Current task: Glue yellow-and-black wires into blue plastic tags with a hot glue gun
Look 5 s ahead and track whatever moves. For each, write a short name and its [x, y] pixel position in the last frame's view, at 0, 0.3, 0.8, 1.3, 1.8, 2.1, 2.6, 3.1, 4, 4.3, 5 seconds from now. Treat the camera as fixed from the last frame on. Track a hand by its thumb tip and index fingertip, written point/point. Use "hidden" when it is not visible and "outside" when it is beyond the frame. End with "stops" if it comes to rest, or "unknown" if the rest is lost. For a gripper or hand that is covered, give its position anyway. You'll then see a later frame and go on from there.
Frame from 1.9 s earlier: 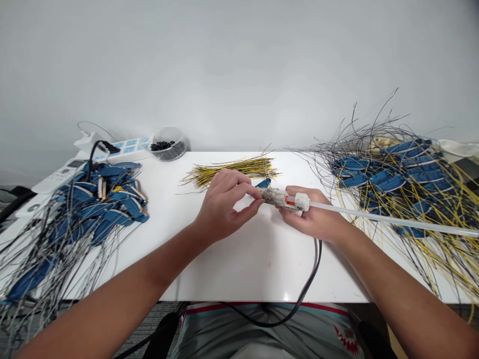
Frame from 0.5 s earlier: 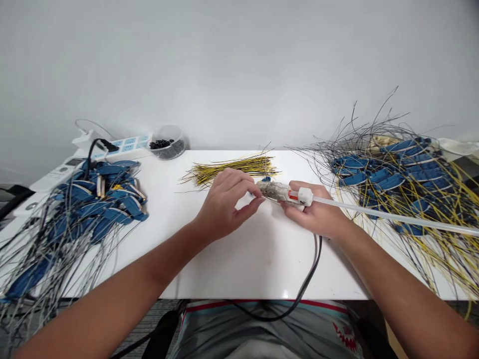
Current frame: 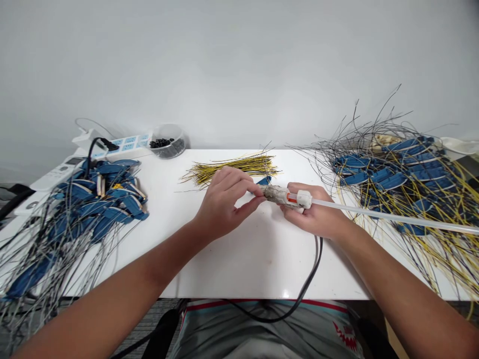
white hot glue gun with orange trigger: [287, 197] [288, 197] [291, 189] [294, 187] [294, 188] [293, 191] [298, 183] [300, 176] [312, 182] [312, 188] [299, 190]
left hand: [261, 199]/[259, 195] [261, 200]/[258, 196] [260, 196]/[256, 195] [262, 198]/[257, 193] [263, 200]/[259, 193] [260, 199]/[261, 194] [256, 193]/[254, 192] [219, 126]/[209, 140] [251, 191]/[249, 190] [243, 193]/[239, 201] [259, 213]/[246, 217]
right hand: [288, 210]/[293, 211] [288, 210]/[295, 211] [288, 203]/[297, 205] [285, 201]/[281, 198] [282, 204]/[279, 204] [281, 207]/[276, 206] [287, 200]/[280, 200] [292, 190]/[285, 191] [297, 201]/[288, 199] [293, 206]/[285, 204] [286, 204]/[280, 202]

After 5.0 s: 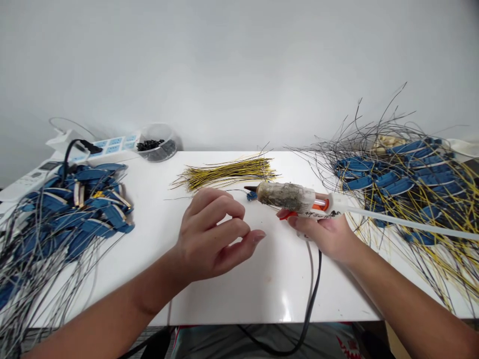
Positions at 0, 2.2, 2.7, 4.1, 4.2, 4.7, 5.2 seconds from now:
white hot glue gun with orange trigger: [303, 200] [304, 181] [301, 181] [286, 214] [286, 213] [285, 209] [290, 199]
right hand: [288, 216]/[281, 213] [292, 194]/[287, 195] [289, 196]/[283, 195] [286, 211]/[275, 204] [286, 211]/[275, 204] [284, 210]/[278, 201] [290, 204]/[284, 195]

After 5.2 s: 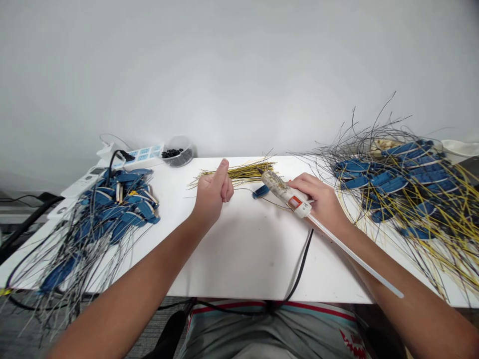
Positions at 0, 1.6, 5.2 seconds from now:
white hot glue gun with orange trigger: [287, 194] [317, 170] [304, 182]
left hand: [227, 161]/[220, 196] [235, 169]/[245, 165] [208, 155]/[233, 159]
right hand: [288, 198]/[283, 191] [304, 177]/[302, 174] unknown

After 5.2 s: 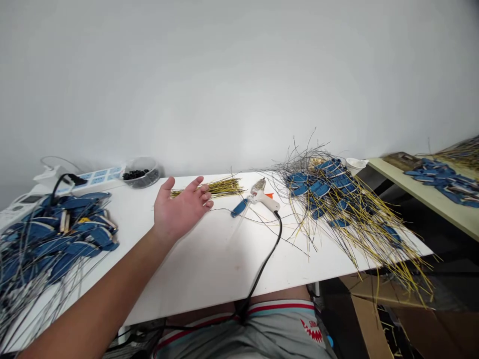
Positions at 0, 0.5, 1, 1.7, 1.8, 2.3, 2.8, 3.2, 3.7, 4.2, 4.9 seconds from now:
white hot glue gun with orange trigger: [263, 197] [263, 197] [263, 197] [263, 197] [263, 197] [261, 196] [262, 178] [198, 189] [190, 184] [197, 188] [232, 189]
green-handled screwdriver: hidden hidden hidden [203, 197] [201, 198] [236, 190] [236, 190] [236, 190] [238, 191] [241, 191] [252, 186]
left hand: [177, 179]/[200, 180] [176, 179]/[199, 182] [220, 205]/[226, 199] [221, 212]/[219, 224] [220, 214]/[218, 222] [217, 202]/[223, 201] [220, 204]/[222, 210] [205, 193]/[222, 201] [211, 197]/[214, 202] [209, 217]/[220, 206] [217, 204]/[219, 193]

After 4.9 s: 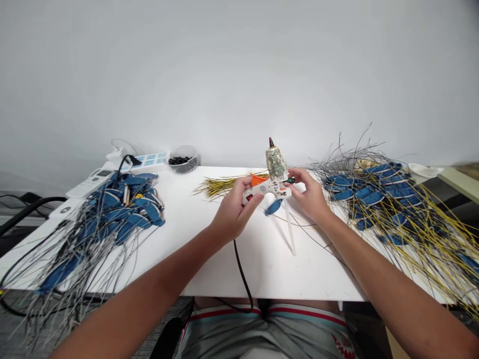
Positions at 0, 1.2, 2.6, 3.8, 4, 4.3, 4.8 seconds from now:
white hot glue gun with orange trigger: [272, 182] [266, 178] [275, 193] [269, 186] stops
green-handled screwdriver: [290, 181] [307, 189] [297, 187] [311, 202] [310, 203] stops
left hand: [262, 194]/[260, 184] [253, 194]/[257, 185] [274, 206]/[266, 198] [267, 194]/[257, 199] [267, 195]/[256, 200] stops
right hand: [288, 184]/[287, 172] [305, 194]/[304, 190] [301, 199]/[283, 186] [298, 201]/[297, 193] [296, 202]/[296, 193] stops

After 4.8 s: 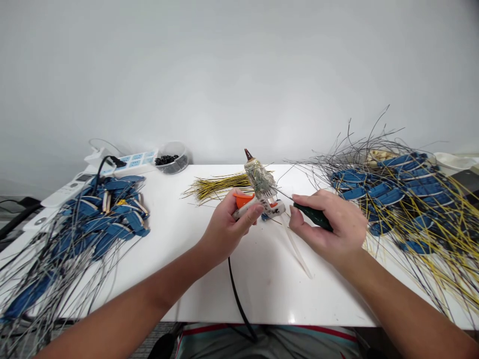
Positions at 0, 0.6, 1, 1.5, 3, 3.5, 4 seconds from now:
white hot glue gun with orange trigger: [263, 191] [263, 192] [275, 203] [269, 198] [264, 193] [257, 190] [258, 190]
green-handled screwdriver: [311, 213] [306, 214] [310, 209] [316, 211] [313, 207] [294, 213] [294, 215]
left hand: [262, 206]/[250, 209] [262, 207]/[251, 209] [273, 215]/[261, 219] [268, 211]/[255, 211] [264, 203]/[253, 209] [258, 198]/[247, 207] [259, 200]/[248, 209]
right hand: [294, 211]/[293, 203] [289, 211]/[292, 201] [294, 207]/[299, 196] [298, 207]/[302, 198] [297, 204]/[297, 196] [283, 211]/[278, 204] [282, 213]/[278, 206]

